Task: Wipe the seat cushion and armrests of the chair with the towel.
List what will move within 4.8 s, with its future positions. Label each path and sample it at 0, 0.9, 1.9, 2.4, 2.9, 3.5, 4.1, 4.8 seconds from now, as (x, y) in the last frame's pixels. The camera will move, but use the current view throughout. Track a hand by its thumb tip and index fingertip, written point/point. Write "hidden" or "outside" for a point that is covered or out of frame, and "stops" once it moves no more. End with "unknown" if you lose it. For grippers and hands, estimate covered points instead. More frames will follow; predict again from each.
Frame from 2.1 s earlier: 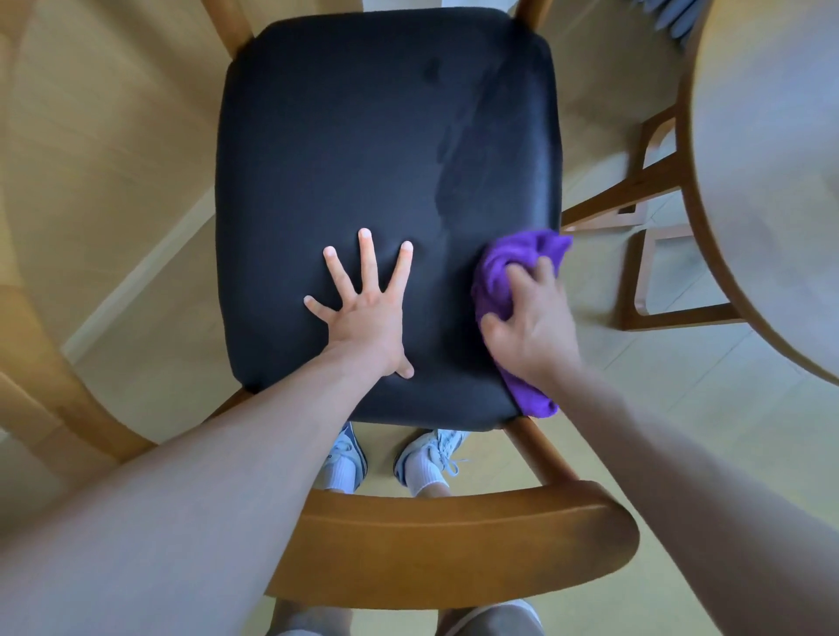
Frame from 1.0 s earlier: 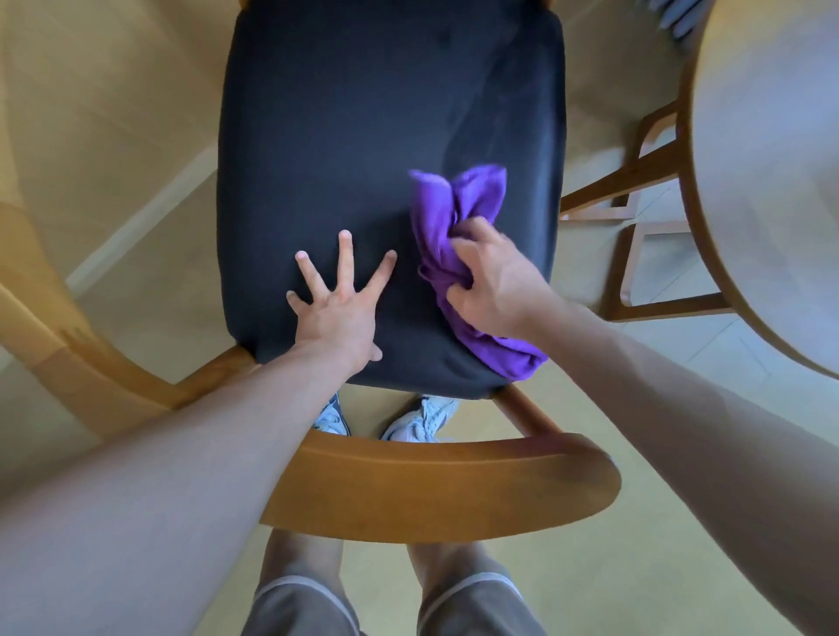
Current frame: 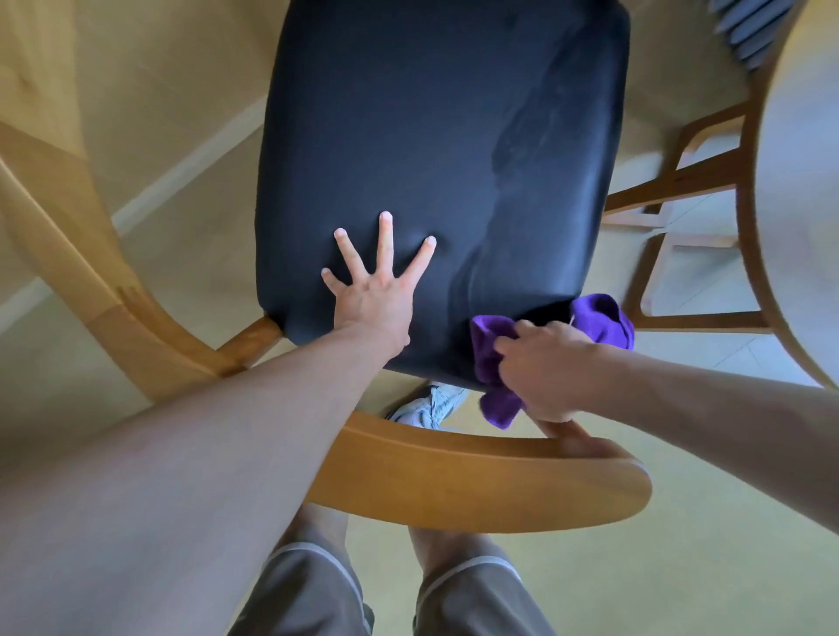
purple towel: (540, 351) (500, 341) (520, 246) (490, 290) (491, 273) (500, 197) (541, 140) (571, 136)
left hand: (400, 338)/(426, 238) (404, 338)/(426, 236) (390, 318)/(427, 235) (397, 324)/(427, 238) (400, 332)/(425, 249) (408, 191)/(452, 55) (415, 204)/(448, 60) (409, 202)/(447, 57)
right hand: (526, 391)/(514, 378) (465, 380)/(436, 357) (503, 211)/(507, 196) (465, 301)/(456, 294) (453, 301)/(450, 268) (445, 229)/(453, 183) (508, 130)/(520, 97) (532, 135)/(542, 69)

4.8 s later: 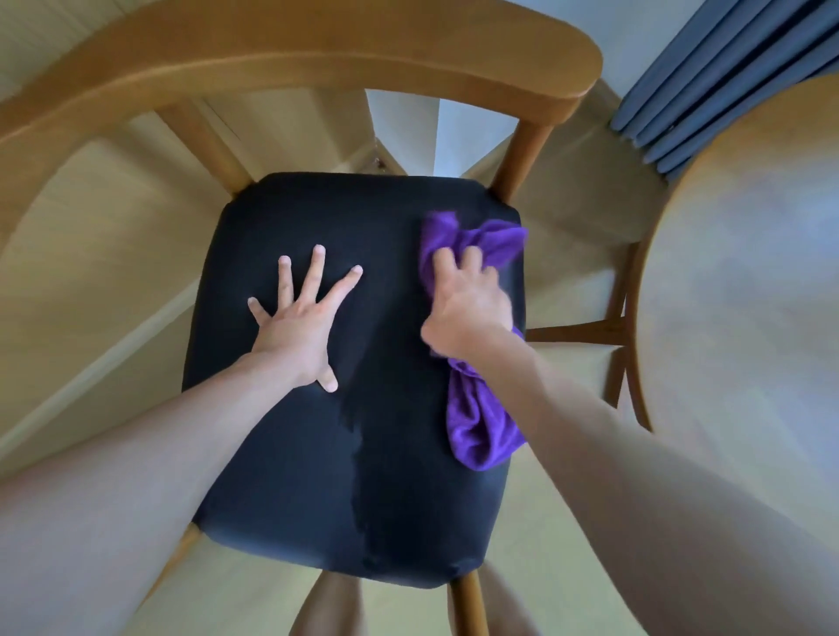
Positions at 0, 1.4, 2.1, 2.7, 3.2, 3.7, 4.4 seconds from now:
purple towel: (475, 328) (437, 292) (430, 283) (475, 279) (462, 252) (449, 252) (432, 261)
left hand: (326, 393)/(353, 266) (331, 329)/(351, 191) stops
right hand: (436, 329)/(440, 271) (416, 302)/(410, 272) (409, 300)/(400, 274) (459, 265)/(465, 241) (436, 215)/(454, 179) (440, 239)/(440, 173) (432, 277)/(435, 215)

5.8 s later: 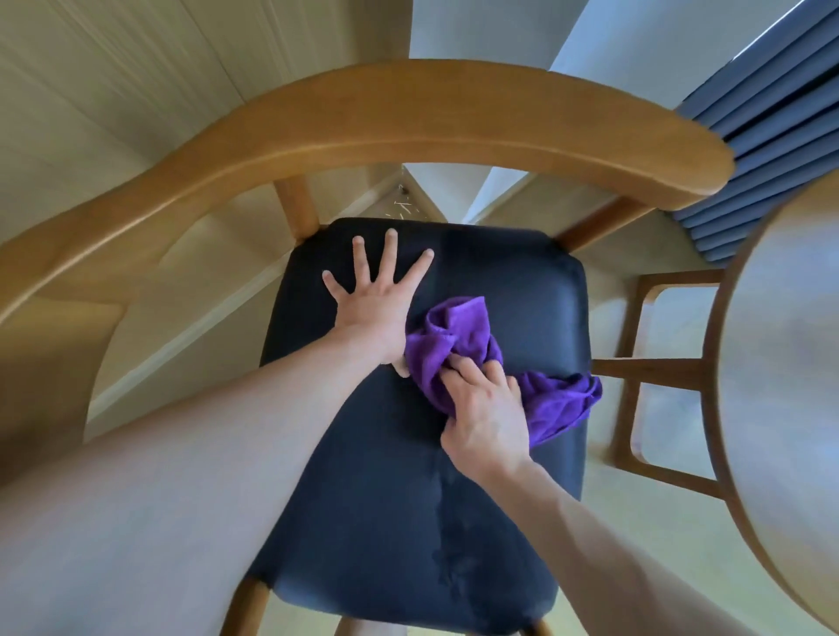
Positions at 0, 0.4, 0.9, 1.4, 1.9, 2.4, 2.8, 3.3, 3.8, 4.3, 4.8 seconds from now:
purple towel: (485, 374) (498, 306) (483, 411) (451, 301) (473, 374) (467, 479) (455, 412) (478, 517) (477, 533) (462, 513) (457, 548)
left hand: (407, 375)/(421, 247) (390, 390)/(390, 275) (371, 414)/(381, 286) (368, 416)/(378, 289) (369, 426)/(364, 330) (368, 474)/(364, 347) (369, 523)/(360, 410) (352, 520)/(364, 434) (377, 567)/(370, 462) (361, 630)/(352, 571) outside
right hand: (463, 423)/(446, 390) (465, 295)/(460, 274) (474, 423)/(457, 403) (413, 309)/(415, 282) (445, 366)/(462, 354) (426, 522)/(417, 481) (422, 423)/(425, 387) (455, 503)/(452, 490) (456, 594)/(425, 568) (424, 562)/(411, 526) (422, 581)/(412, 544)

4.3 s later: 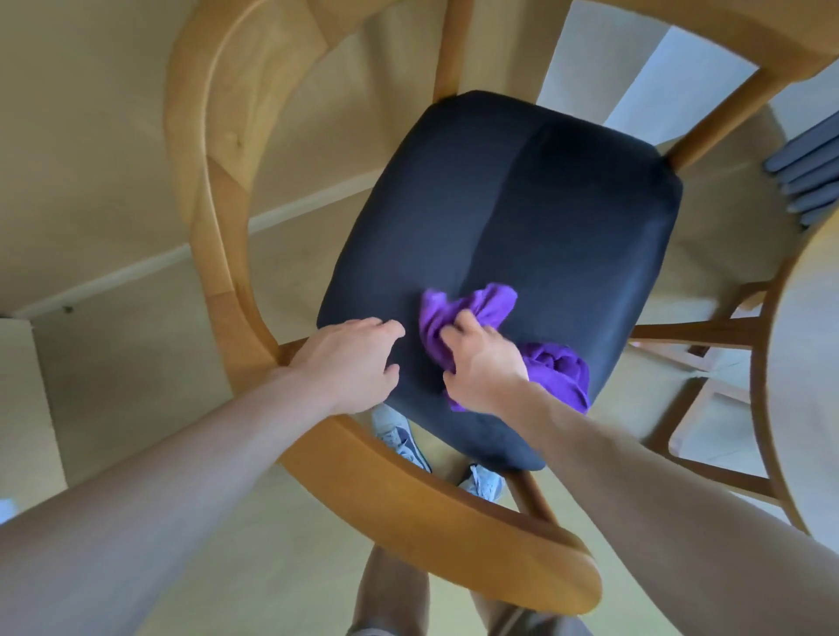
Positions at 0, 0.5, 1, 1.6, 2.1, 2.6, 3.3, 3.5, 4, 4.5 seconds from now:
purple towel: (496, 348) (484, 361) (528, 423) (529, 427) (495, 414) (468, 366) (412, 344) (409, 348) (419, 356) (446, 381)
left hand: (397, 358)/(401, 329) (387, 410)/(384, 407) (381, 411)/(376, 410) (369, 406)/(369, 402) (370, 408)/(370, 402) (373, 404)/(375, 393) (306, 342)/(284, 352) (299, 347)/(282, 358) (294, 342)/(285, 347) (293, 342)/(284, 338)
right hand: (451, 371)/(449, 344) (448, 372)/(448, 347) (490, 451)/(481, 435) (507, 460)/(507, 465) (479, 458)/(452, 443) (443, 400)/(405, 354) (406, 355)/(378, 311) (354, 377)/(338, 349) (359, 389)/(345, 363) (411, 413)/(395, 399)

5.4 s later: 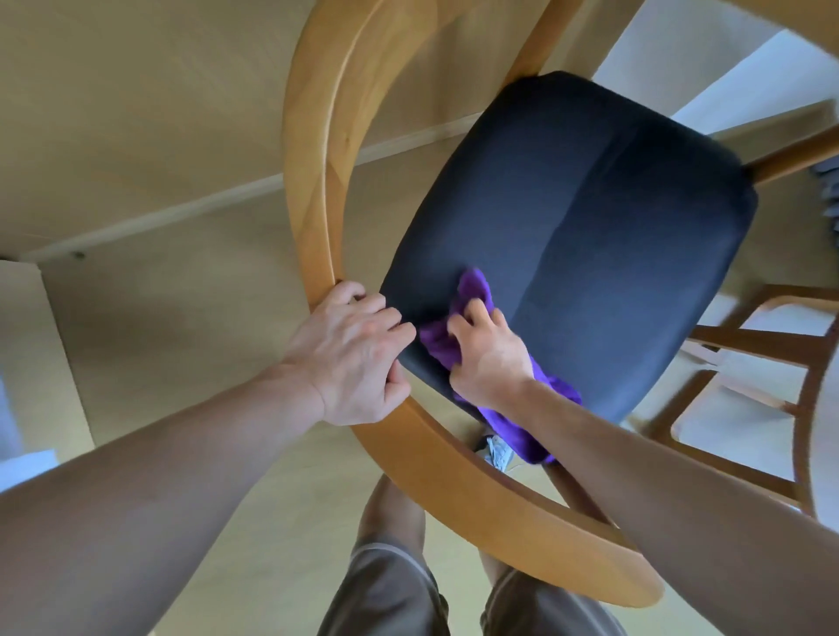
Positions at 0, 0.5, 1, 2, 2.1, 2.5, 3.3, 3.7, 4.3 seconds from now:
purple towel: (492, 365) (522, 384) (471, 317) (450, 326) (448, 276) (459, 330) (450, 317) (462, 273) (462, 241)
left hand: (392, 356)/(380, 355) (402, 357)/(375, 357) (376, 284)/(361, 276) (382, 290)/(354, 291) (383, 291)/(354, 292) (381, 284)/(357, 286) (380, 285)/(364, 282) (377, 283)/(355, 279) (382, 292)/(362, 282)
right hand: (465, 363)/(455, 335) (507, 395)/(499, 369) (435, 325)/(427, 290) (420, 319)/(407, 301) (439, 284)/(433, 241) (390, 339)/(378, 318) (406, 343)/(393, 317) (431, 296)/(434, 241) (444, 219)/(456, 181)

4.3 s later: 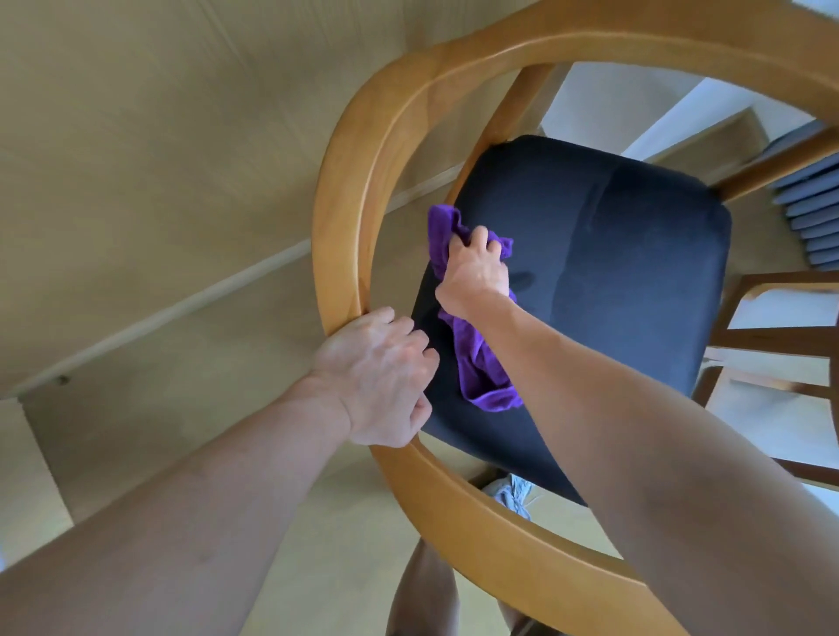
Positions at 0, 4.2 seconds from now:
purple towel: (472, 304) (506, 289)
left hand: (426, 386)/(401, 379) (414, 231)/(406, 226)
right hand: (451, 287)/(454, 248) (478, 286)/(495, 263)

